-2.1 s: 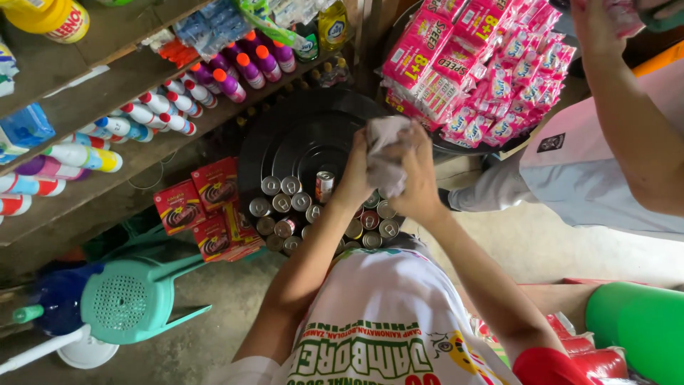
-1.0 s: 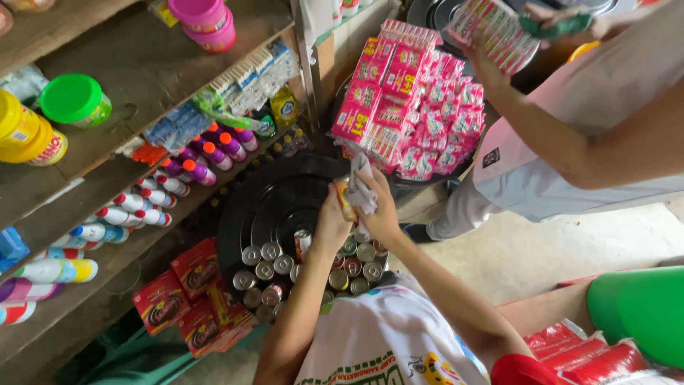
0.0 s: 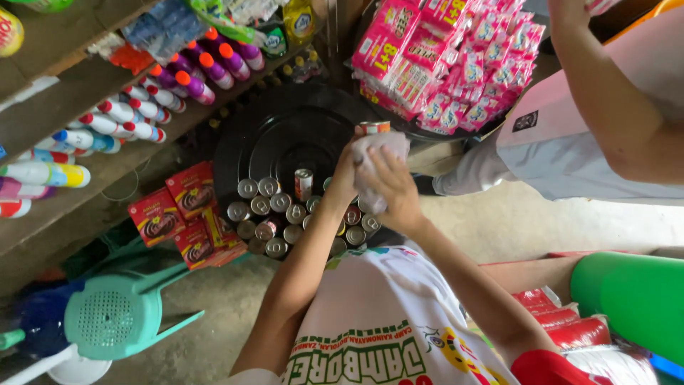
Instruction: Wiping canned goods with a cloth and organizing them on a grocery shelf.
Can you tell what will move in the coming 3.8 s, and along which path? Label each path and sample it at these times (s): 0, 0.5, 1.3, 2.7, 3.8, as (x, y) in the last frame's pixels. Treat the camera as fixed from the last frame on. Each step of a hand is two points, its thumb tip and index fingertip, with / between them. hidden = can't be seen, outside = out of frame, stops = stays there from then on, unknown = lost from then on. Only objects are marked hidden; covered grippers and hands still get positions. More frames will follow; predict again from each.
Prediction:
pale lilac cloth: (376, 166) (390, 148) (394, 142) (390, 145) (366, 176)
red and yellow Lucky 7 can: (372, 137) (372, 152) (368, 142) (364, 161) (314, 159)
left hand: (354, 143)/(375, 132) (359, 140)/(376, 137) (388, 145)/(385, 123) (379, 164)/(365, 132) (337, 167)/(307, 145)
right hand: (376, 189)/(367, 159) (381, 178)/(382, 146) (384, 186)/(381, 146) (407, 169)/(400, 136) (367, 201)/(360, 176)

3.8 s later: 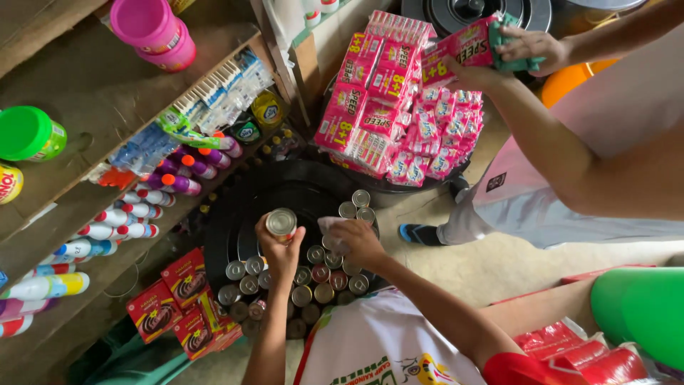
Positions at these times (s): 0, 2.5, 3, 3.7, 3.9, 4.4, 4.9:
pale lilac cloth: (333, 232) (313, 242) (313, 242) (313, 242) (353, 228) (348, 232) (385, 241)

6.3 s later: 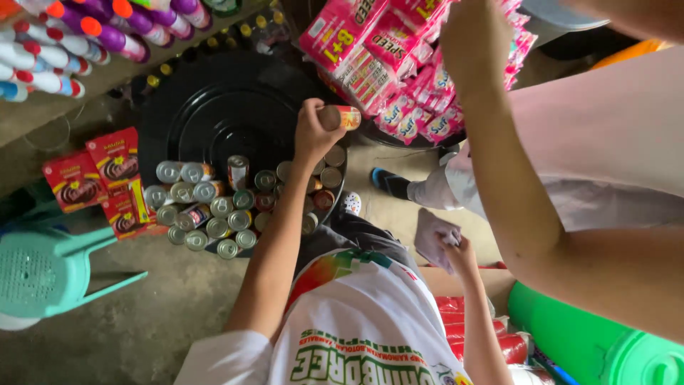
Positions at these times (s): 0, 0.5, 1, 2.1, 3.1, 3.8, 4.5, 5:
pale lilac cloth: (435, 237) (232, 192) (142, 184) (134, 218) (150, 243) (166, 225) (176, 225) (194, 193)
red and yellow Lucky 7 can: (340, 118) (311, 129) (271, 144) (246, 114) (249, 139) (247, 139) (254, 155) (241, 119)
left hand: (342, 126)/(322, 107) (270, 155)/(288, 141) (237, 133)/(253, 120) (217, 131)/(243, 119) (239, 153)/(244, 119) (254, 167)/(230, 123) (256, 168)/(243, 133) (220, 120)/(251, 116)
right hand: (438, 237)/(440, 236) (280, 198)/(274, 170) (250, 175)/(253, 123) (239, 215)/(226, 173) (262, 210)/(268, 151) (280, 191)/(255, 159) (281, 167)/(259, 141) (269, 192)/(244, 158)

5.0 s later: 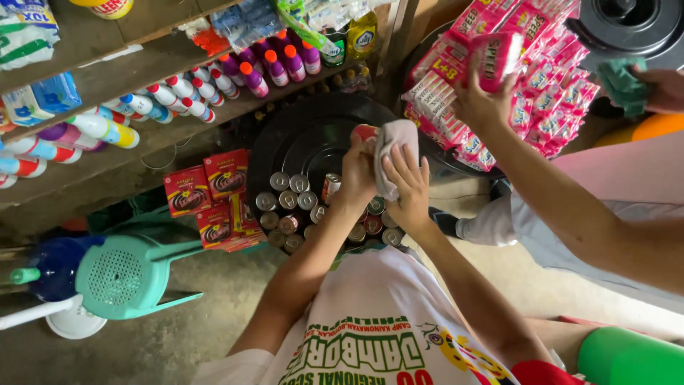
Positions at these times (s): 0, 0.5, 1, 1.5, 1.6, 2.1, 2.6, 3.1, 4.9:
pale lilac cloth: (394, 153) (386, 164) (386, 158) (395, 160) (398, 163) (384, 218) (396, 219) stops
red and yellow Lucky 7 can: (367, 139) (361, 139) (359, 139) (367, 151) (369, 154) (383, 157) (386, 152) (376, 139) hidden
left hand: (354, 137)/(379, 135) (351, 133)/(373, 132) (346, 136)/(370, 138) (356, 147)/(370, 155) (356, 146)/(374, 151) (375, 157)/(382, 149) (401, 161)/(380, 136) (386, 164)/(358, 128) unknown
right hand: (391, 190)/(384, 157) (388, 196)/(378, 164) (382, 193)/(377, 159) (394, 196)/(388, 160) (403, 192)/(399, 159) (377, 214)/(377, 197) (400, 173)/(390, 160) (383, 154)/(381, 139) unknown

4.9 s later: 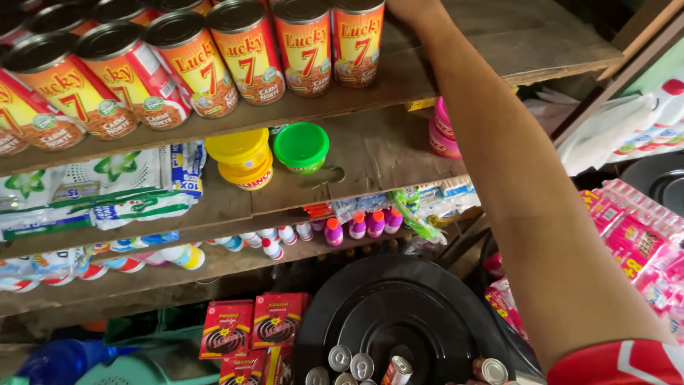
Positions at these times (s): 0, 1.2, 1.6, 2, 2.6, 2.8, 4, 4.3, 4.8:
pale lilac cloth: outside outside outside outside outside outside (500, 375) (523, 369) (502, 381)
red and yellow Lucky 7 can: (491, 371) (491, 371) (469, 329) (471, 323) (442, 355) (433, 356) (491, 371) (499, 378) (475, 357)

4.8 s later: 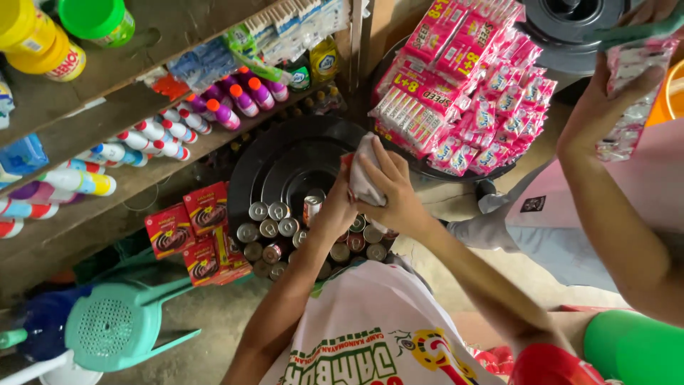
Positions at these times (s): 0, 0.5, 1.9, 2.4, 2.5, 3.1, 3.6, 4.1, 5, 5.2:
pale lilac cloth: (367, 173) (371, 165) (371, 194) (386, 180) (372, 191) (369, 185) (346, 182) (362, 165) (375, 179) (383, 169)
red and yellow Lucky 7 can: (348, 166) (359, 183) hidden (366, 195) hidden hidden hidden (355, 188) (355, 146) (352, 148)
left hand: (341, 164)/(365, 155) (348, 164)/(371, 156) (349, 180)/(377, 175) (368, 184)/(388, 180) (359, 183)/(376, 172) (362, 181)/(372, 167) (336, 166)/(356, 154) (364, 188)/(353, 160) (336, 143)/(362, 138) (336, 146)/(364, 142)
right hand: (359, 203)/(366, 153) (374, 194)/(362, 154) (508, 177)/(454, 189) (374, 207)/(398, 164) (373, 214)/(386, 175) (366, 204)/(371, 171) (345, 205)/(345, 168) (360, 187)/(348, 156) (373, 197)/(375, 165) (375, 196)/(375, 165)

